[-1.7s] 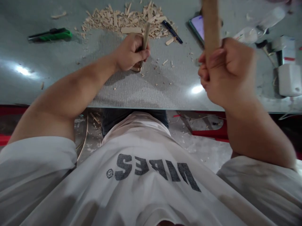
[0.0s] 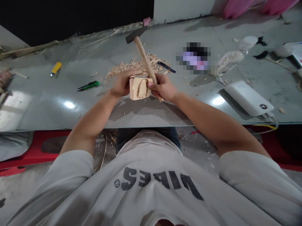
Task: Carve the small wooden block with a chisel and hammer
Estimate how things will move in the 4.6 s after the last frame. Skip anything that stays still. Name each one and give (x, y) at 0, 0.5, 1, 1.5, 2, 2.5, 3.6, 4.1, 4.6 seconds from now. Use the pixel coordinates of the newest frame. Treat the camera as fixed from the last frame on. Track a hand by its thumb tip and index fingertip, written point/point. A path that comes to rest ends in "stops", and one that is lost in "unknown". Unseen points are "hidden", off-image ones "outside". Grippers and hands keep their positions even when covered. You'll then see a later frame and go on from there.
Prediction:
wooden-handled hammer: (145, 59) (146, 58) (150, 49) (145, 65) (147, 65) (152, 58) (148, 58) (148, 62) (153, 56)
wooden-handled chisel: (132, 77) (128, 77) (129, 74) (139, 88) (139, 85) (140, 77) (134, 72) (139, 80) (137, 75)
small carved wooden block: (140, 89) (139, 86) (140, 85) (152, 93) (150, 93) (151, 86) (150, 86) (150, 89) (144, 83)
left hand: (139, 79)/(130, 82) (139, 72)/(127, 79) (136, 74)/(130, 79) (142, 90)/(136, 92) (142, 86)/(133, 89) (144, 76)/(138, 86) (139, 64)/(140, 72) (147, 84)/(145, 82) (145, 81)/(142, 73)
right hand: (139, 85)/(150, 79) (140, 84)/(150, 80) (144, 79)/(152, 77) (153, 94)/(159, 84) (151, 94)/(159, 83) (150, 85)/(160, 78) (152, 91)/(159, 79) (153, 90)/(155, 78) (149, 83)/(153, 74)

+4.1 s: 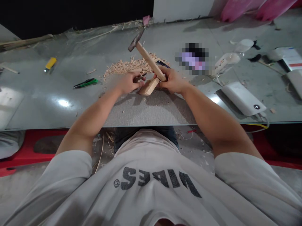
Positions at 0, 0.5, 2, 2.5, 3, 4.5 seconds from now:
wooden-handled hammer: (149, 60) (153, 55) (153, 64) (152, 65) (152, 77) (150, 68)
wooden-handled chisel: (138, 78) (136, 73) (131, 70) (127, 72) (137, 79) (140, 78)
small carved wooden block: (150, 87) (143, 82) (139, 84) (146, 94) (148, 98) (144, 94)
left hand: (147, 82)/(144, 80) (144, 79)/(142, 72) (141, 74)/(132, 77) (140, 72)/(132, 76) (146, 84)/(143, 77) (149, 79)/(141, 83)
right hand: (152, 89)/(155, 77) (149, 81)/(153, 73) (143, 80)/(154, 79) (147, 75)/(154, 79) (149, 97)/(157, 85) (146, 90)/(155, 82)

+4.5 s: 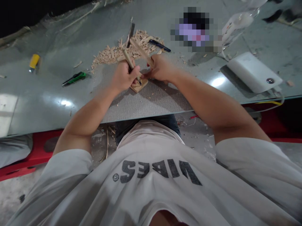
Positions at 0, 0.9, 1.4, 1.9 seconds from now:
wooden-handled hammer: (142, 51) (158, 22) outside outside
wooden-handled chisel: (131, 65) (138, 63) (145, 63) (146, 63)
left hand: (142, 65)/(133, 71) (147, 70)/(141, 79) (149, 71)/(146, 79) (151, 71)/(146, 78)
right hand: (141, 79)/(149, 67) (176, 52)/(184, 55) (176, 53)/(194, 55) (186, 21)/(212, 24)

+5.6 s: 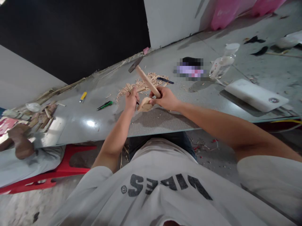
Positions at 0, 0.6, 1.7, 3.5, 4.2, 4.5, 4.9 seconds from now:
wooden-handled hammer: (147, 80) (158, 79) (142, 96) (161, 82) (159, 86) (158, 79) (153, 79)
wooden-handled chisel: (134, 96) (139, 95) (137, 92) (145, 91) (146, 88) (138, 89) (137, 91)
small carved wooden block: (146, 104) (149, 102) (150, 105) (151, 100) (151, 101) (147, 98) (150, 99)
left hand: (136, 81)/(135, 95) (150, 93)/(145, 97) (145, 84)/(141, 94) (152, 91)/(149, 96) (157, 85)/(150, 94) (145, 78)/(143, 92) (143, 79)/(144, 93)
right hand: (147, 103)/(152, 96) (150, 92)/(158, 90) (153, 106)/(154, 95) (158, 91)/(164, 90) (154, 95)/(160, 94) (154, 90)/(160, 90) (152, 92)/(157, 90)

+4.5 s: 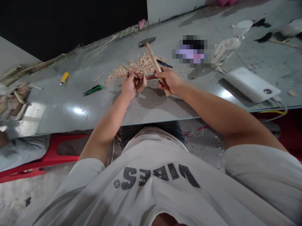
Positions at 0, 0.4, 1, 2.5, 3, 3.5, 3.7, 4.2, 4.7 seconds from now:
wooden-handled hammer: (154, 62) (150, 60) (152, 57) (181, 14) (190, 8) (164, 58) (166, 58) (164, 64) (154, 53)
wooden-handled chisel: (131, 73) (130, 74) (135, 68) (144, 71) (143, 71) (146, 76) (150, 96) (137, 112) (134, 102)
left hand: (140, 59)/(136, 77) (137, 59)/(138, 78) (140, 70)/(142, 77) (147, 74)/(154, 89) (147, 75)/(157, 87) (150, 74)/(149, 84) (153, 76)/(149, 86) (140, 95)/(148, 97) (130, 101)/(135, 102)
right hand: (149, 75)/(156, 74) (148, 77)/(153, 75) (146, 73)/(154, 73) (180, 52)/(203, 52) (181, 51)/(202, 56) (173, 71)/(193, 70) (179, 75)/(191, 77) (165, 82)/(172, 88) (153, 73)/(160, 70)

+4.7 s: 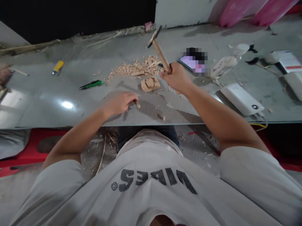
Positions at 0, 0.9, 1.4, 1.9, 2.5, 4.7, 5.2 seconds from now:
wooden-handled hammer: (162, 56) (151, 64) (132, 70) (134, 73) (137, 75) (134, 72) (133, 68)
wooden-handled chisel: (136, 102) (138, 67) hidden hidden (136, 75) (133, 71) (120, 63)
small carved wooden block: (151, 85) (152, 82) (149, 93) (148, 92) (146, 91) (137, 87) (133, 82)
left hand: (131, 100)/(136, 102) (140, 67)/(141, 72) unknown
right hand: (157, 75)/(165, 74) (145, 87)/(151, 81) (143, 88)/(141, 83) (166, 141)/(162, 141) (162, 137)/(158, 136) (164, 114)/(159, 111) unknown

